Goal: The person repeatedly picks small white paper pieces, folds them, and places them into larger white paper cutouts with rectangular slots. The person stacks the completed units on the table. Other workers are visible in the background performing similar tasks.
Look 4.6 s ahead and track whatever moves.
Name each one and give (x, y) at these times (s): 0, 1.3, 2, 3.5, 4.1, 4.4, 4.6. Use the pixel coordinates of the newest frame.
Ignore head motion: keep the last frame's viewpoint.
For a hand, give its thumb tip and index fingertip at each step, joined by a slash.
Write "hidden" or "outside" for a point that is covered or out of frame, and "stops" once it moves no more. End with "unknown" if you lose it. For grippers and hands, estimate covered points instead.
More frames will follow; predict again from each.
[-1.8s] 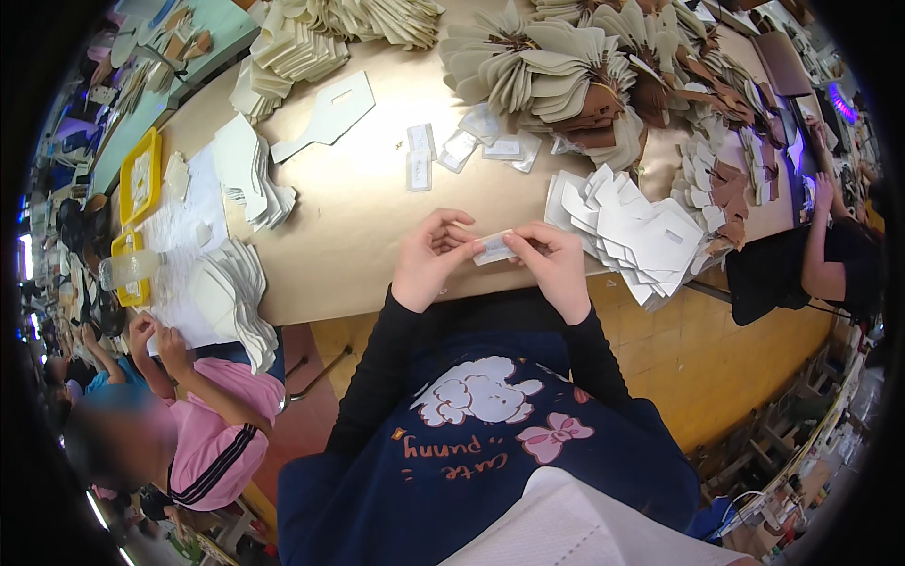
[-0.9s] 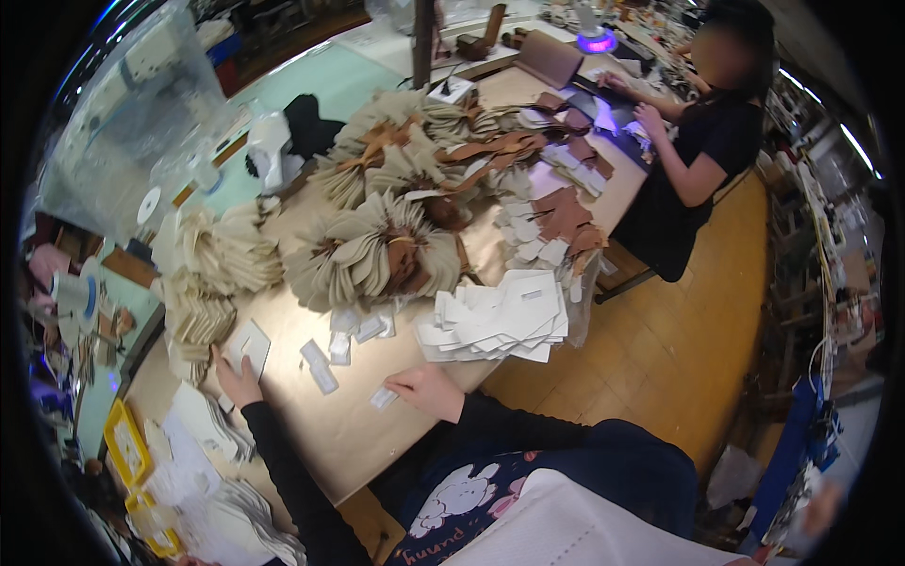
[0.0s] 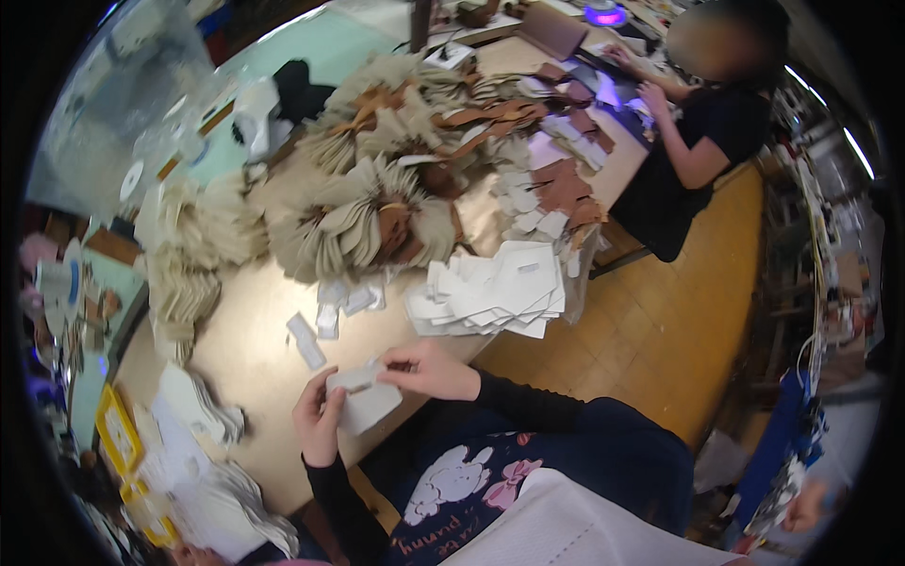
small white printed label: hidden (380, 369) (386, 370) (387, 375) (381, 378) (396, 391) (401, 398)
white cutout with rectangular slot: (362, 398) (384, 412) (388, 420) (393, 409) stops
left hand: (338, 387)/(330, 367) (366, 377)/(362, 368) (376, 368)/(373, 362) (378, 389)/(371, 388) (371, 383)/(376, 392) (379, 393)/(392, 398) (369, 403)/(393, 406)
right hand: (383, 377)/(379, 368) (426, 394)/(414, 387) (428, 405)/(416, 400) (389, 366)/(392, 368) (393, 361)/(402, 374) (395, 376)/(413, 395) (404, 378)/(422, 403)

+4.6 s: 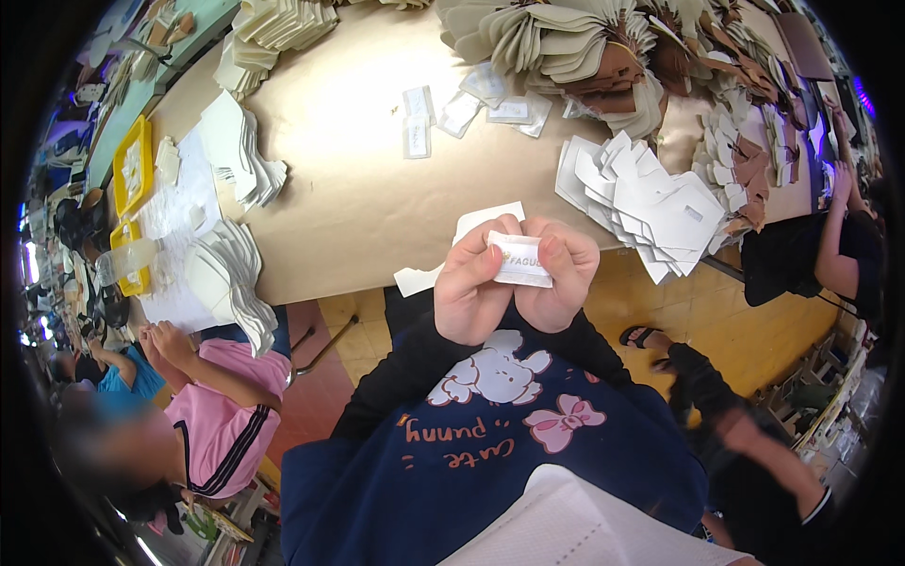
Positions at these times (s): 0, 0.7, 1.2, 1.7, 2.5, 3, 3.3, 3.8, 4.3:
small white printed label: (520, 259) (504, 234) (481, 191) (470, 194) (471, 190) (471, 188) (477, 194) (448, 165) (497, 229)
white cutout with rectangular slot: (481, 226) (481, 226) (481, 226) (476, 247) (455, 209) (471, 220) (474, 231) (462, 217) (466, 206)
left hand: (482, 243)/(502, 261) (486, 232)/(495, 237) (479, 193)/(465, 209) (470, 227)/(474, 196) (433, 208)/(432, 194) (453, 204)/(452, 187) (457, 200)/(454, 192) (421, 187)/(421, 185) (477, 234)/(479, 253)
right hand: (543, 239)/(534, 276) (521, 209)/(513, 242) (518, 198)/(525, 202) (506, 240)/(523, 224) (498, 207)/(506, 188) (518, 235)/(515, 227) (530, 242)/(522, 234) (500, 232)/(496, 208) (491, 242)/(483, 232)

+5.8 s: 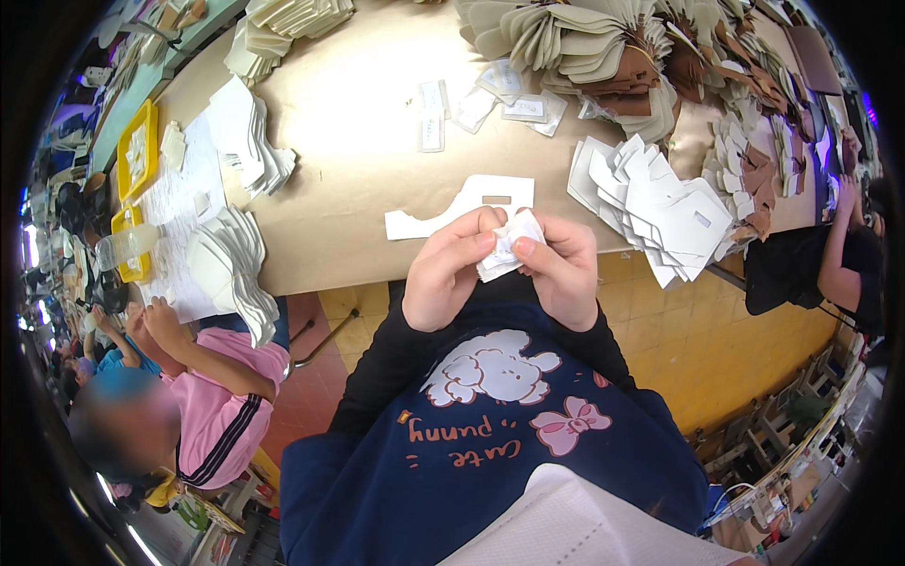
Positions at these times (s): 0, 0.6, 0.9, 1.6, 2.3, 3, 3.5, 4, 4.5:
small white printed label: (509, 243) (472, 181) (493, 217) (507, 196) (503, 192) stops
white cutout with rectangular slot: (481, 202) (484, 216) (489, 239) (523, 261) (495, 269) (495, 269) (504, 252) (493, 209) (494, 210)
left hand: (486, 230)/(490, 254) (459, 172)/(451, 161) (471, 211)/(476, 186) (491, 200)/(492, 194) (465, 219)/(485, 196) (467, 222)/(491, 200) (488, 239)/(469, 226) (474, 197)/(466, 190) (476, 199)/(468, 193)
right hand: (522, 242)/(500, 239) (525, 225)/(548, 188) (529, 236)/(537, 225) (560, 265)/(563, 243) (517, 246)/(512, 199) (521, 248)/(514, 214) (529, 224)/(528, 215) (524, 206)/(525, 193) (526, 204)/(528, 191)

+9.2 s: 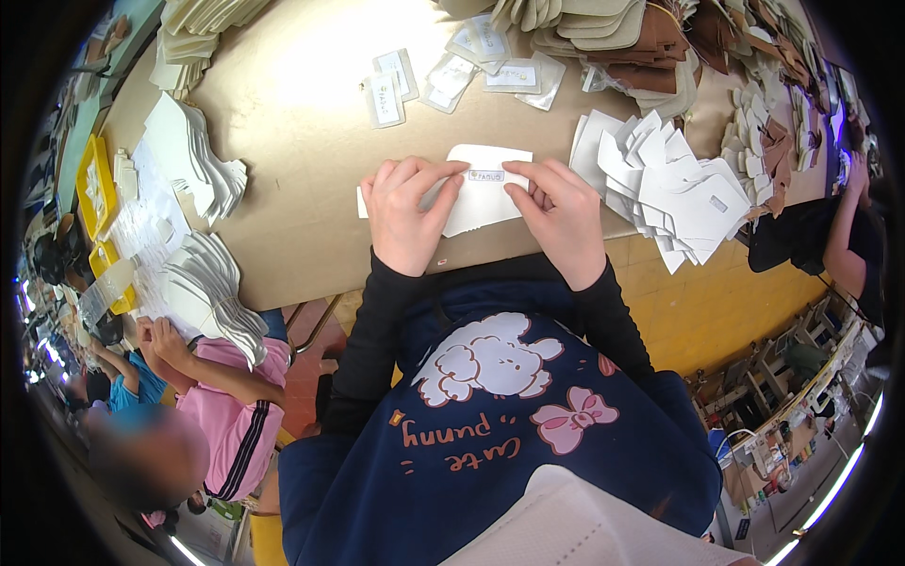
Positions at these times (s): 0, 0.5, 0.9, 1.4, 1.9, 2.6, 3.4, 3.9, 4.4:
small white printed label: (485, 175) (485, 175) hidden hidden hidden (483, 183) (560, 213) (558, 218) (551, 228)
white cutout with rectangular slot: (481, 194) (483, 192) (455, 185) (446, 180) (449, 169) (478, 209) (545, 239) (541, 246) (536, 258)
left hand: (455, 180)/(459, 169) (459, 183)/(462, 170) (436, 178)/(444, 162) (426, 185)/(442, 146) (442, 177)/(449, 137) (451, 186)/(445, 136) (527, 240)/(517, 184) (536, 251)/(531, 159) (521, 235)/(520, 205)
right hand: (512, 189)/(510, 166) (515, 189)/(511, 167) (484, 181)/(480, 167) (474, 178)/(481, 149) (478, 164)/(476, 132) (524, 203)/(522, 210) (577, 240)/(568, 217) (574, 241)/(563, 215) (573, 244)/(558, 226)

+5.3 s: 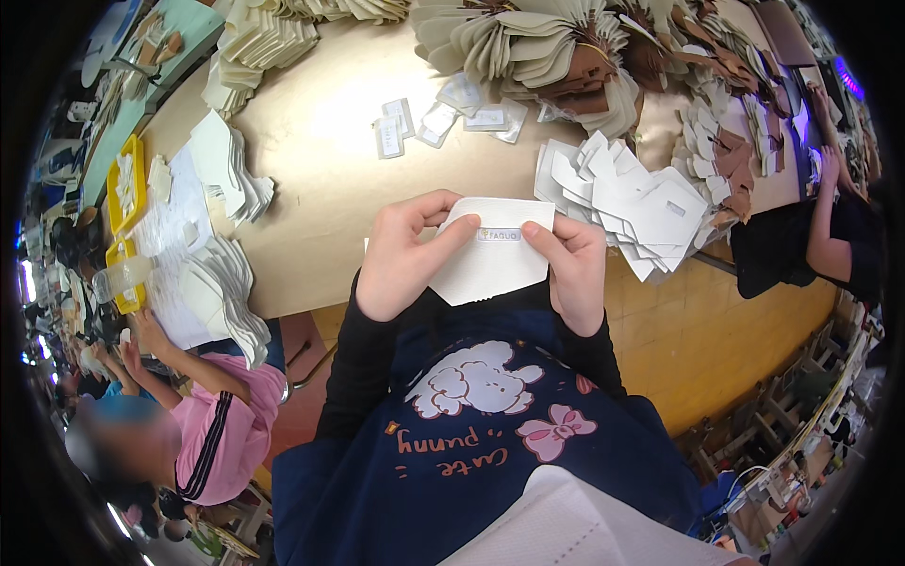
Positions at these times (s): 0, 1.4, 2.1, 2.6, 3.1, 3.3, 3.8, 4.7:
small white printed label: (498, 235) (611, 185) (596, 180) (579, 176) hidden hidden hidden hidden
white cutout with rectangular slot: (488, 255) (606, 187) (588, 191) (570, 195) hidden hidden hidden hidden
stack of white slotted cutouts: (626, 202) (608, 198) (624, 198) (588, 171) (546, 193) (537, 190) (519, 204) (474, 160)
left hand: (472, 220)/(474, 217) (581, 185)/(587, 144) (592, 204)/(618, 170) (576, 179)/(573, 140) (529, 166)/(549, 163) (517, 170)/(533, 163) (497, 185)/(517, 168) (451, 179)/(438, 137)
right hand: (524, 225)/(508, 219) (620, 233)/(618, 212) (635, 221)/(686, 233) (602, 221)/(646, 181) (615, 197)/(598, 174) (608, 193)/(594, 195) (592, 197)/(573, 193) (665, 201)/(686, 188)

